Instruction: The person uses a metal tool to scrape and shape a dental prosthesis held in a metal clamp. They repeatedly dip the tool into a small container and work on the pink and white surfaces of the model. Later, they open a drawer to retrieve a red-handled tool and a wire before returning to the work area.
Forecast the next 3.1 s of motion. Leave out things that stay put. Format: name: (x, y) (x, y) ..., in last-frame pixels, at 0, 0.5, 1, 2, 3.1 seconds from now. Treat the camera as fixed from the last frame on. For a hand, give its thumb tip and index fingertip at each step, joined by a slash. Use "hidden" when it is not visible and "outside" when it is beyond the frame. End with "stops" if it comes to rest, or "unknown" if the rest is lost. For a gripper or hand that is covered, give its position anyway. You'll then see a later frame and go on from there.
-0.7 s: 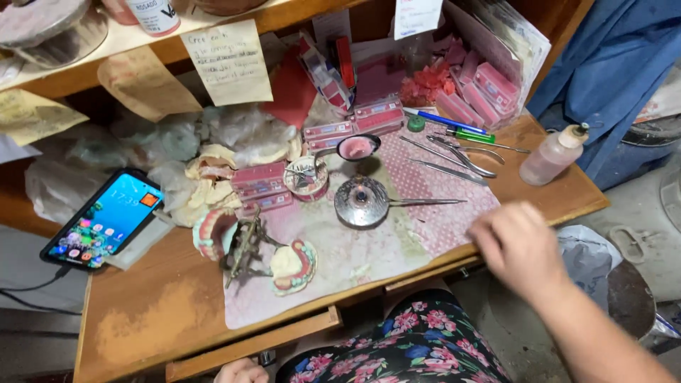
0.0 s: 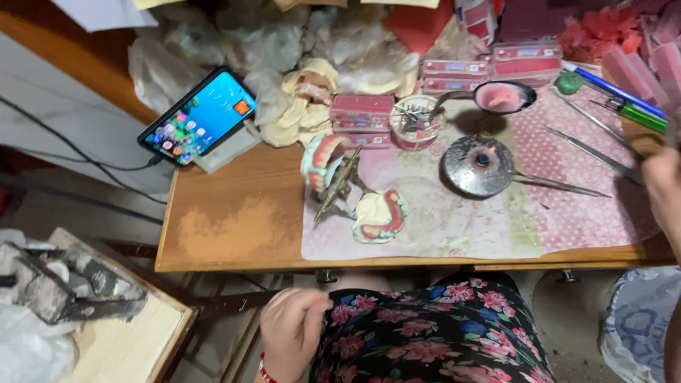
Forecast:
metal pliers: (671, 136) (491, 293) (443, 290) (422, 322) (424, 320)
left hand: (324, 302)/(326, 301) (397, 309)/(396, 303) (397, 330)/(406, 317) (393, 327)/(388, 329) (402, 324)/(396, 325)
right hand: (660, 191)/(658, 164) (491, 304)/(466, 319) (415, 316)/(413, 315) (433, 332)/(402, 326) (432, 318)/(412, 329)

